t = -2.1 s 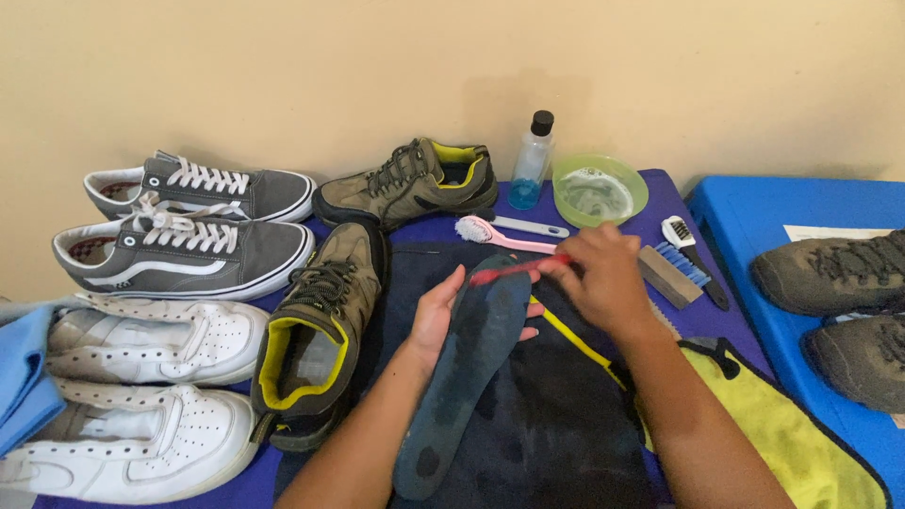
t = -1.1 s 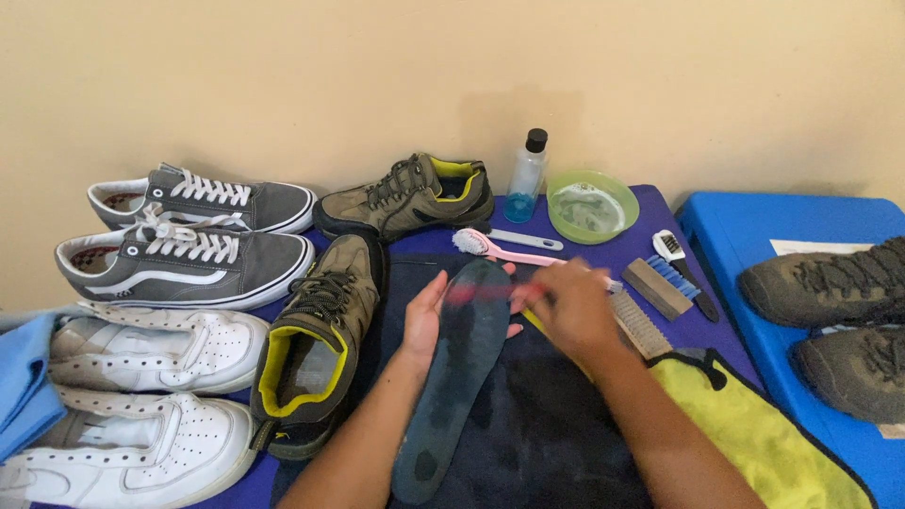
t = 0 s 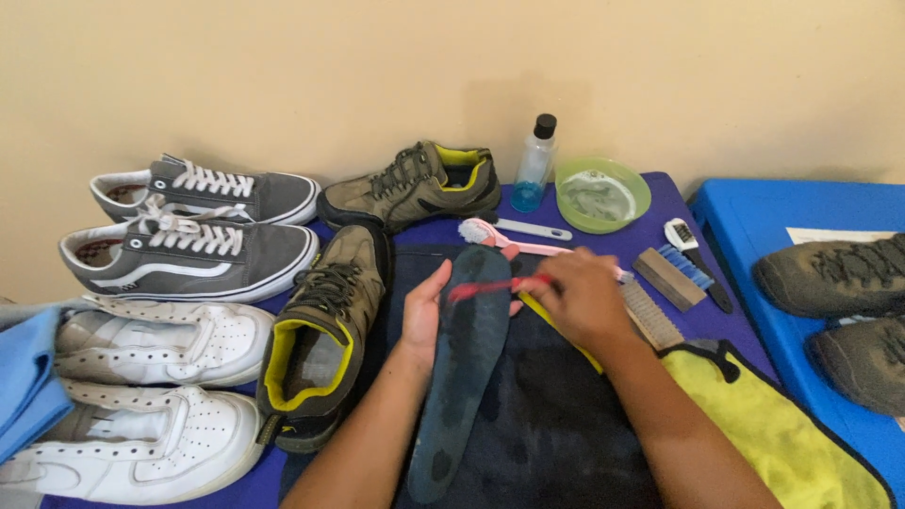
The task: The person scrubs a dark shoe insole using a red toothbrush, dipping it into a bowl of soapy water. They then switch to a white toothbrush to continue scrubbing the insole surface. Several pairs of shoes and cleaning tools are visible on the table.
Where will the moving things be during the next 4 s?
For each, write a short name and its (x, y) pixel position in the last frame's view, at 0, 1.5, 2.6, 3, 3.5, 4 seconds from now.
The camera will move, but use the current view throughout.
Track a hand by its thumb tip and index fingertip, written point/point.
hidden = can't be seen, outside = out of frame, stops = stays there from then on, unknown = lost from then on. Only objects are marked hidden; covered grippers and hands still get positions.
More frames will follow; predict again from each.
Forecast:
red toothbrush: (512, 284) (633, 207) (637, 201) (564, 248) (549, 262) (552, 260)
left hand: (449, 249)/(492, 252) (455, 259)/(498, 250) (463, 262)/(502, 251) (460, 255)/(506, 255) (458, 271)/(486, 277) (457, 272)/(478, 281)
right hand: (521, 285)/(537, 287) (649, 233)/(657, 223) (678, 222)/(665, 232) (610, 252)/(604, 243) (574, 258)/(571, 250) (576, 257)/(571, 250)

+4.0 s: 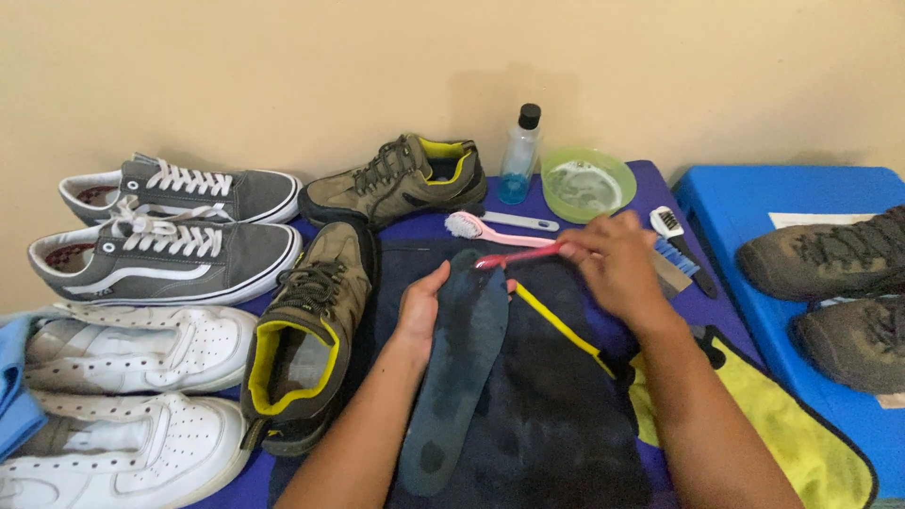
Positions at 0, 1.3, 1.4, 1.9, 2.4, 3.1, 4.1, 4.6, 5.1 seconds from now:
red toothbrush: (539, 252) (531, 253) (509, 285) (521, 270) (518, 261) (512, 277) (507, 279) (505, 286) (530, 259)
left hand: (445, 267)/(466, 276) (450, 266)/(464, 279) (449, 266)/(462, 279) (447, 269)/(461, 279) (447, 269)/(464, 277) (443, 266)/(459, 275) (448, 261)/(463, 256) (453, 271)/(466, 269) (455, 271)/(467, 270)
right hand: (563, 248)/(558, 242) (555, 249)/(549, 243) (528, 279)/(520, 276) (544, 264)/(540, 264) (544, 257)/(536, 253) (530, 277)/(521, 273) (523, 278)/(525, 278) (509, 284)/(522, 280) (542, 253)/(554, 246)

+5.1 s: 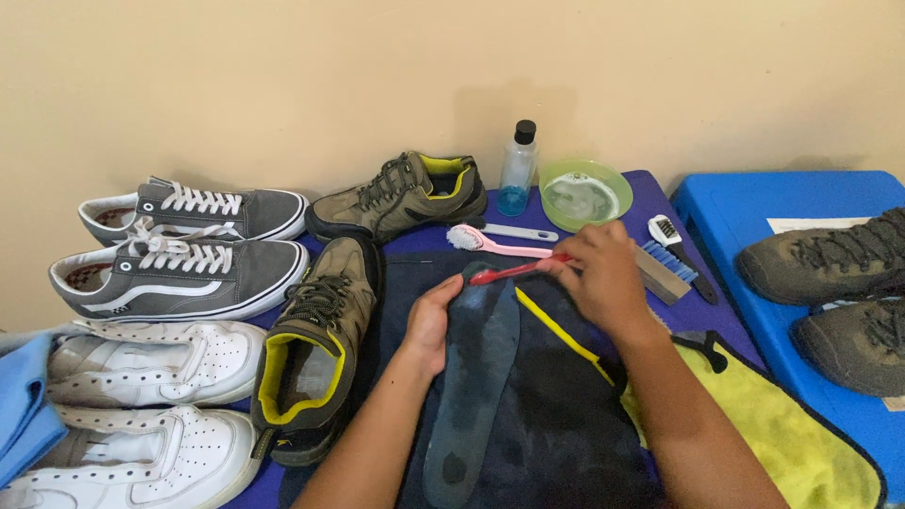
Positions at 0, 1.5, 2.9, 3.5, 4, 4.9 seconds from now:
red toothbrush: (532, 267) (539, 272) (571, 271) (523, 296) (552, 278) (630, 201)
right hand: (543, 262)/(556, 255) (548, 267)/(560, 258) (581, 255)/(599, 266) (528, 285)/(545, 288) (557, 271)/(572, 270) (658, 237)/(660, 210)

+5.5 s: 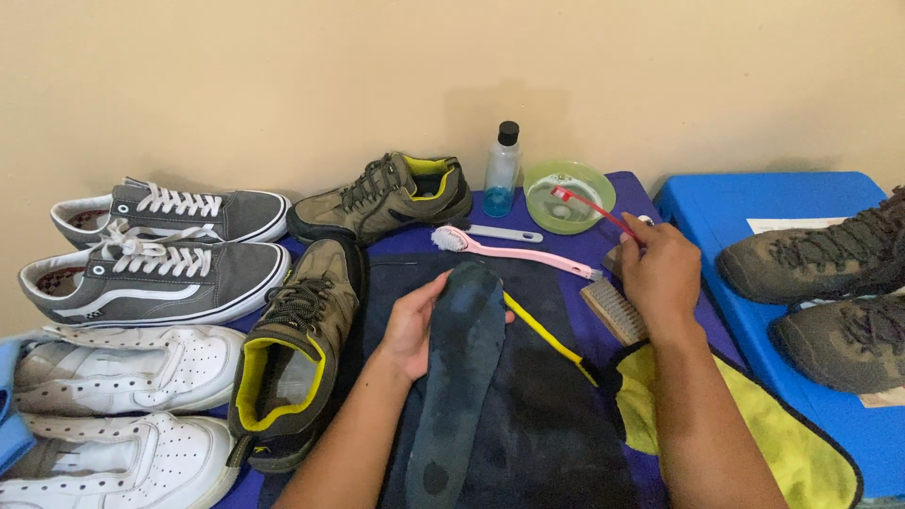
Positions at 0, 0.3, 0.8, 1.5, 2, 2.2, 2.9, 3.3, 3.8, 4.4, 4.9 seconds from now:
red toothbrush: (602, 213) (598, 217) (599, 218) (606, 203) (538, 270) (516, 298) (543, 279) (524, 287) (529, 276) (512, 308) (520, 282)
left hand: (457, 277)/(482, 266) (430, 265)/(480, 258) (432, 268)/(462, 255) (436, 268)/(490, 282) (449, 277)/(481, 287) (455, 275)/(490, 284) (453, 279)/(471, 292) (456, 278)/(473, 291) (454, 280)/(469, 295) (452, 281)/(470, 294) (461, 289)/(472, 294)
right hand: (627, 235)/(626, 216) (620, 235)/(618, 217) (616, 234)/(612, 217) (631, 230)/(620, 219) (562, 259)/(552, 259) (535, 284)/(529, 285) (552, 274)/(553, 276) (547, 275)/(549, 279) (550, 264)/(554, 271) (531, 295)/(528, 300) (542, 273)/(538, 271)

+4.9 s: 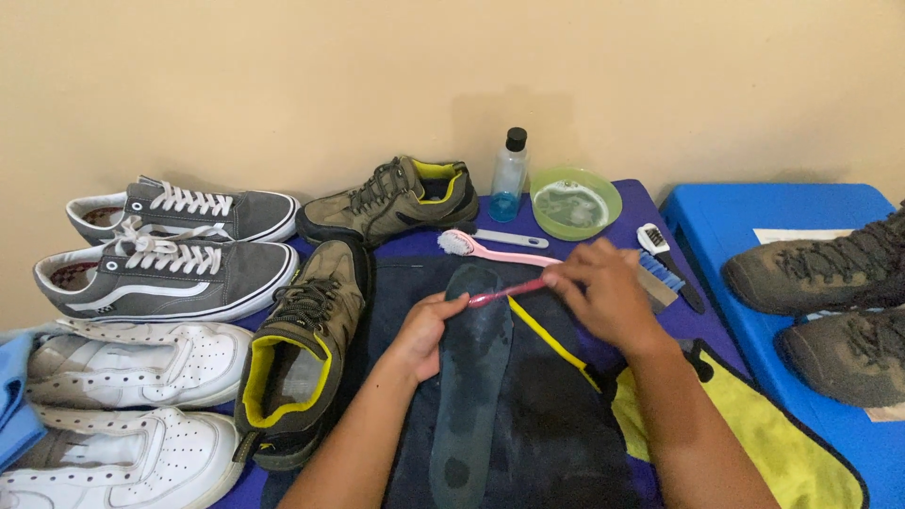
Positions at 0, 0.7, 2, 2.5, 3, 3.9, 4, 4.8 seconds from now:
red toothbrush: (526, 286) (529, 297) (511, 303) (527, 278) (522, 286) (531, 276) (524, 286) (565, 256)
left hand: (468, 291)/(478, 297) (468, 293)/(481, 296) (460, 285)/(475, 259) (461, 287)/(479, 271) (455, 288)/(471, 277) stops
right hand: (548, 277)/(545, 275) (546, 286)/(546, 289) (517, 305)/(532, 293) (532, 279)/(545, 272) (526, 285)/(537, 280) (537, 277)/(553, 274) (527, 286)/(541, 284) (570, 259)/(591, 275)

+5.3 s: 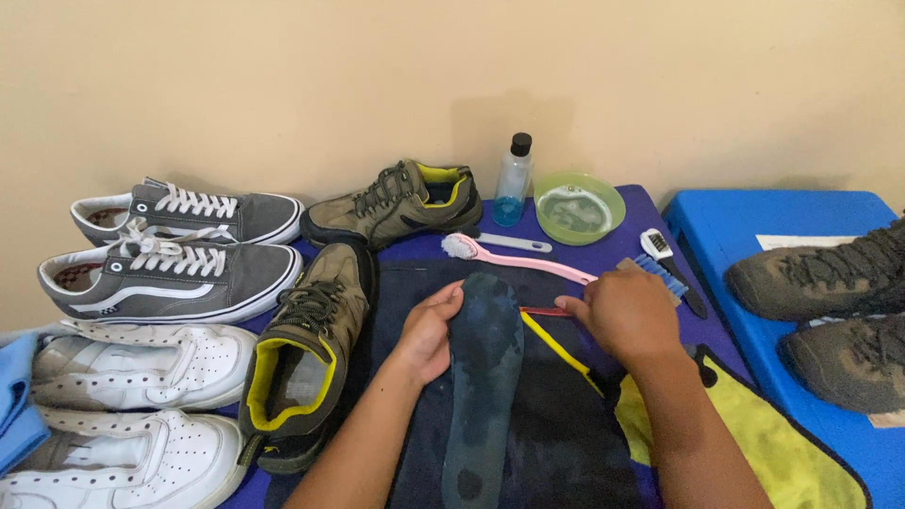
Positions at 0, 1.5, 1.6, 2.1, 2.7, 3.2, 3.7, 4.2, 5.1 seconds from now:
white toothbrush with dark bristles: (509, 242) (582, 200) (583, 205) (597, 198) (598, 205) (617, 213) (520, 288) (510, 294) (504, 290)
left hand: (459, 292)/(475, 281) (469, 295)/(480, 285) (470, 295)/(482, 284) (470, 301)/(484, 284) (471, 300)/(484, 281) (468, 294)/(482, 280) (464, 301)/(480, 291) (466, 301)/(481, 289) (473, 313)/(487, 287)
right hand: (562, 301)/(597, 313) (620, 220)/(608, 206) (616, 219)/(606, 207) (625, 220)/(613, 204) (636, 215)/(620, 211) (643, 237)/(626, 224) (540, 289)/(535, 276) (535, 300)/(527, 286) (528, 291)/(523, 280)

